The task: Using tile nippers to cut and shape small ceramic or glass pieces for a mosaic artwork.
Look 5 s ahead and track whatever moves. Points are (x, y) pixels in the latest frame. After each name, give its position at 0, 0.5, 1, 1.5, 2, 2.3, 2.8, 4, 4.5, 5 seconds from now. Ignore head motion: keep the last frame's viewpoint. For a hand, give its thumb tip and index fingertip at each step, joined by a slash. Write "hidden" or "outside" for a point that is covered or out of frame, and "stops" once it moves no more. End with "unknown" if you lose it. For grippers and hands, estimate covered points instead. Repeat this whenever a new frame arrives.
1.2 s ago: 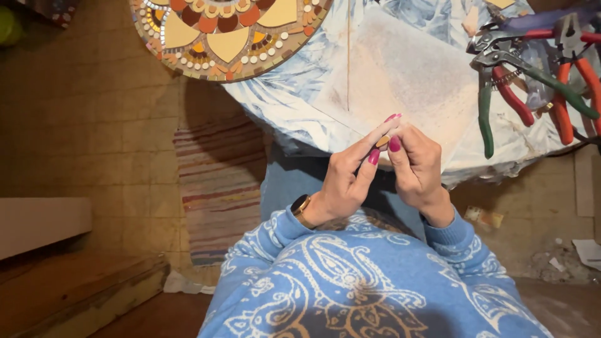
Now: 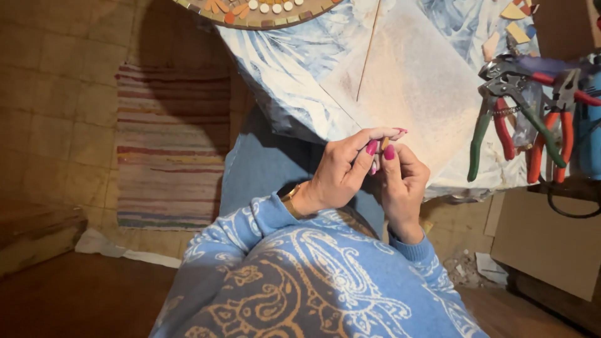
small tan ceramic tile piece: (384, 144) (381, 147) (385, 151) (389, 155) (394, 158) (394, 161) (395, 163) hidden hidden hidden
left hand: (374, 143)/(396, 129) (368, 147)/(392, 131) (375, 154)/(392, 137) (378, 165)/(393, 138) (379, 171)/(395, 145) (382, 171)/(394, 145) (382, 174)/(395, 146) (376, 179)/(393, 149) (380, 154)/(404, 143) (402, 173)/(417, 124)
right hand: (389, 151)/(377, 157) (385, 162)/(374, 156) (390, 153)/(380, 157) (400, 152)/(392, 154) (404, 155)/(390, 161) (400, 160)/(384, 158) (402, 162)/(391, 167) unknown

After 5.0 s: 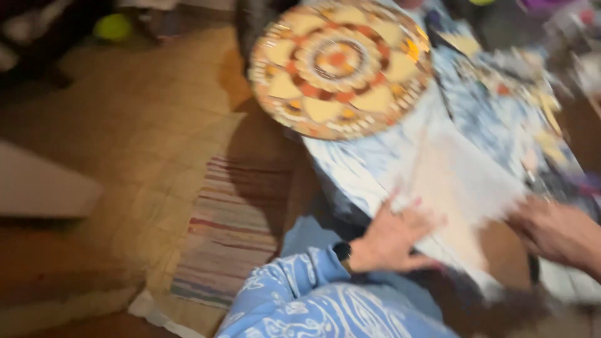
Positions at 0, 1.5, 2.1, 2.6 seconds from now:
left hand: (434, 261)/(443, 217) (434, 245)/(448, 229) (431, 259)/(444, 233) (427, 269)/(440, 244)
right hand: (513, 222)/(512, 213) (443, 246)/(428, 244) (478, 248)/(482, 249) (448, 183)/(458, 187)

